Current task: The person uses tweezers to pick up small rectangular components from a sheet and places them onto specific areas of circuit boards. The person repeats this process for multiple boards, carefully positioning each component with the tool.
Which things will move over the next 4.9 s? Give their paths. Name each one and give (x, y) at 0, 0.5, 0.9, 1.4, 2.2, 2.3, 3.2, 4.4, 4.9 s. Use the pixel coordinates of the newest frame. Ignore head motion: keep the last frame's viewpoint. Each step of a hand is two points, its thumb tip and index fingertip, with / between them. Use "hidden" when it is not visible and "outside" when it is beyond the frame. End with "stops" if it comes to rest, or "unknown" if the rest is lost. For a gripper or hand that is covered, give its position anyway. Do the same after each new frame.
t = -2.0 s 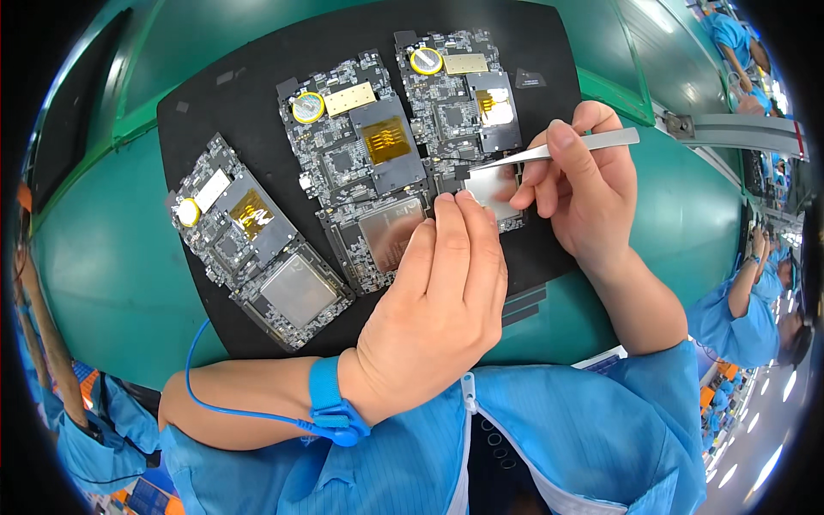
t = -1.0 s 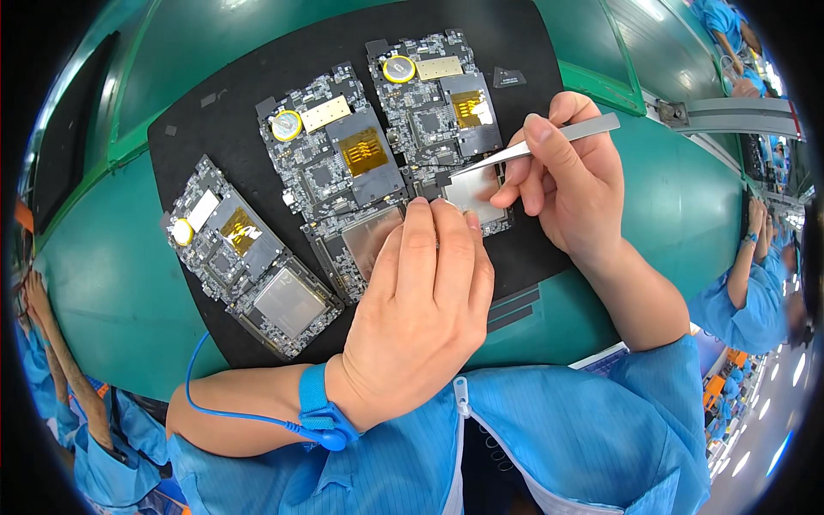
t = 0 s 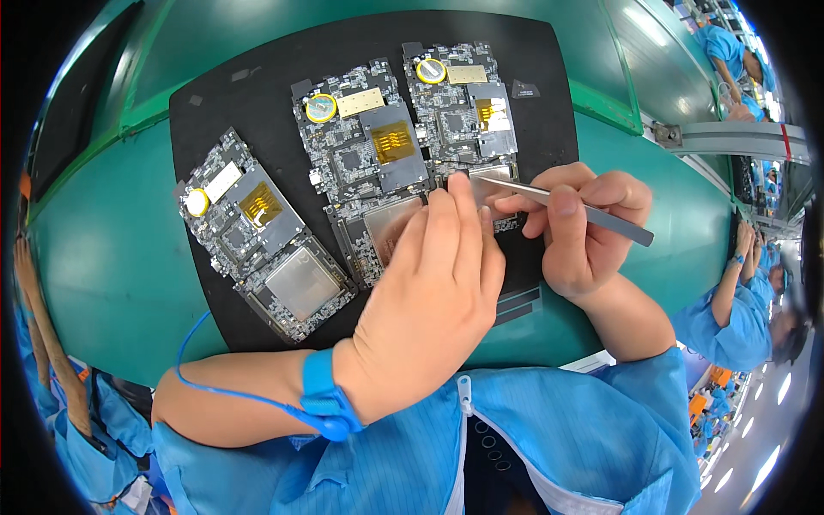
metal tweezers: (564, 206) (549, 210) (598, 241) (591, 312) (618, 217) (612, 215) (502, 182) (496, 192) (498, 198)
left hand: (459, 273)/(473, 219) (457, 285)/(467, 227) (450, 392)/(480, 350) (469, 381)/(500, 335) (510, 334)/(513, 310) (502, 327)/(506, 292) (428, 320)/(412, 259) (422, 317)/(412, 257) (421, 317)/(417, 259)
right hand: (557, 192)/(567, 198) (528, 199)/(540, 204) (617, 219)/(618, 208) (591, 305)/(599, 295) (631, 228)/(635, 210) unknown

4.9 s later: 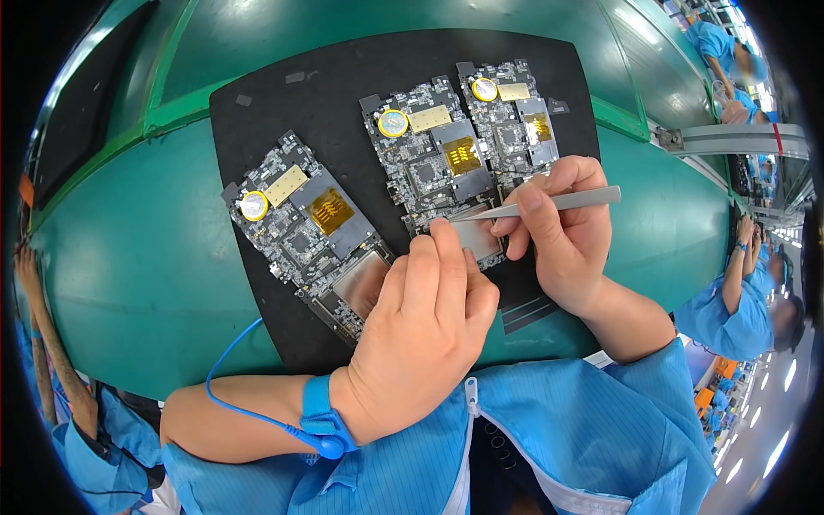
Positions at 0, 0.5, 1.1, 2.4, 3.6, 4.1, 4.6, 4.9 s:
metal tweezers: (538, 206) (553, 240) (532, 244) (604, 301) (415, 232) (417, 232) stops
small black rectangular pad: hidden hidden hidden (545, 300) (334, 287) (340, 284) stops
left hand: (462, 318)/(464, 262) (464, 322)/(467, 260) (463, 324)/(457, 267) (494, 377)/(509, 347) (378, 350)/(364, 316) (376, 344)/(366, 314) unknown
right hand: (526, 194)/(545, 183) (536, 225)/(550, 225) (511, 241)/(522, 240) (611, 292)/(617, 284) (408, 216)/(423, 188) (411, 212)/(429, 189) (415, 209)/(428, 191) (417, 208)/(430, 189)

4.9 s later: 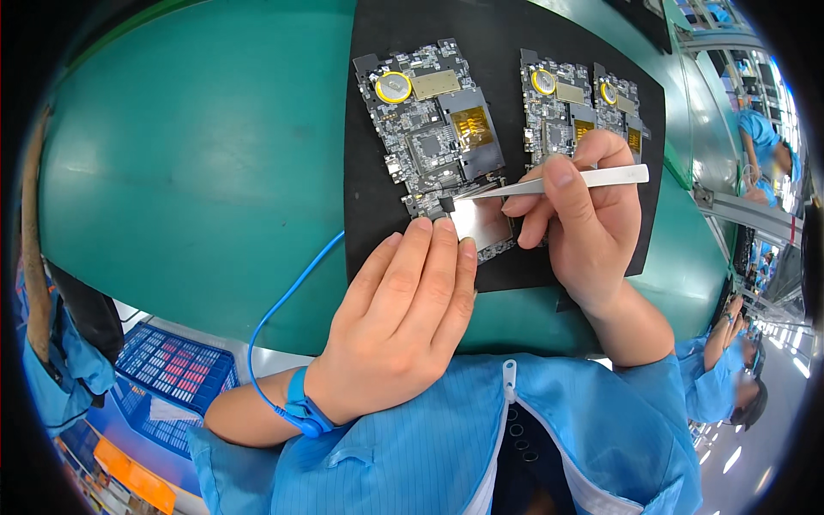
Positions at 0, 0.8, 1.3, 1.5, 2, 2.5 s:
metal tweezers: (554, 184) (565, 185) (558, 208) (559, 213) (552, 249) (547, 255)
right hand: (564, 160)/(572, 150) (559, 173)/(574, 156) (550, 206)/(573, 182) (549, 214)/(573, 192) (517, 247)/(537, 254) (506, 254)/(525, 260)

